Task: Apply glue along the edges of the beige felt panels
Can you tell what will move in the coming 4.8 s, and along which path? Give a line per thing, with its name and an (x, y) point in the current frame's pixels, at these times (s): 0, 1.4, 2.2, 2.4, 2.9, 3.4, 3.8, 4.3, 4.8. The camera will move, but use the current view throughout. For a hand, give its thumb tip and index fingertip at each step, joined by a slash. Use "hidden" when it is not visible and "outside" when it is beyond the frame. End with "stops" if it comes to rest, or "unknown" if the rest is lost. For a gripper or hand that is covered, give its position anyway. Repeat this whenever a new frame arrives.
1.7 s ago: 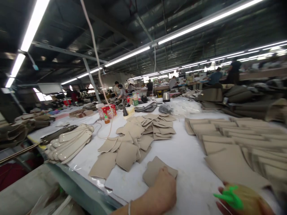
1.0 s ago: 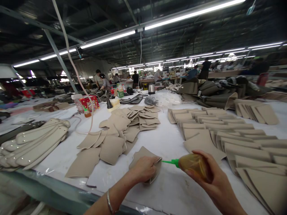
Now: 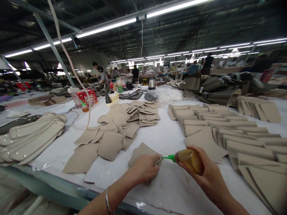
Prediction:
amber glue bottle with green nozzle: (188, 160) (190, 168) (186, 182) (190, 173) (191, 166) (191, 163) (192, 163) (189, 176) (191, 176)
right hand: (182, 161)/(187, 149) (187, 168)/(189, 157) (185, 178)/(186, 165) (186, 174)/(189, 162) (187, 166)/(191, 155) (187, 163)/(192, 151) (187, 164)/(193, 154) (186, 172)/(190, 161) (187, 176)/(190, 164)

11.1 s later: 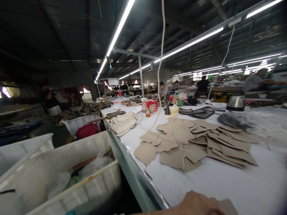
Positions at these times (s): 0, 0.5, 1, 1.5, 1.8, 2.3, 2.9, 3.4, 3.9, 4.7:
beige felt panel: (223, 208) (220, 213) outside (212, 211) (209, 206) (209, 204) (208, 204) (211, 206) (210, 205) (212, 209)

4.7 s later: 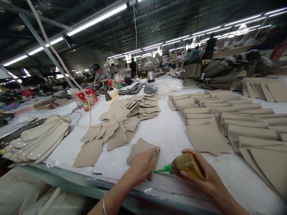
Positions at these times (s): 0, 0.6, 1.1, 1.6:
amber glue bottle with green nozzle: (186, 167) (184, 168) (186, 156) (188, 154)
right hand: (182, 169)/(183, 155) (181, 168)/(182, 153) (182, 158)/(186, 146) (183, 155)/(188, 144)

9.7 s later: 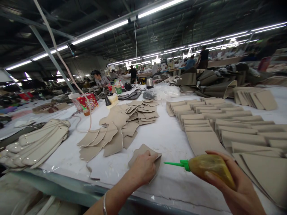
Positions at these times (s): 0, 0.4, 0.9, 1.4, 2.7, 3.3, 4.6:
amber glue bottle with green nozzle: (209, 169) (186, 163) (187, 166) (188, 167) (183, 183) (185, 181) (186, 177)
left hand: (152, 162)/(160, 157) (154, 164)/(160, 159) (155, 167)/(158, 161) stops
right hand: (205, 169)/(207, 154) (179, 167)/(184, 151) (182, 168)/(186, 153) (184, 164)/(188, 153) (181, 178)/(183, 164) (182, 181)/(184, 165) (182, 177)/(187, 163)

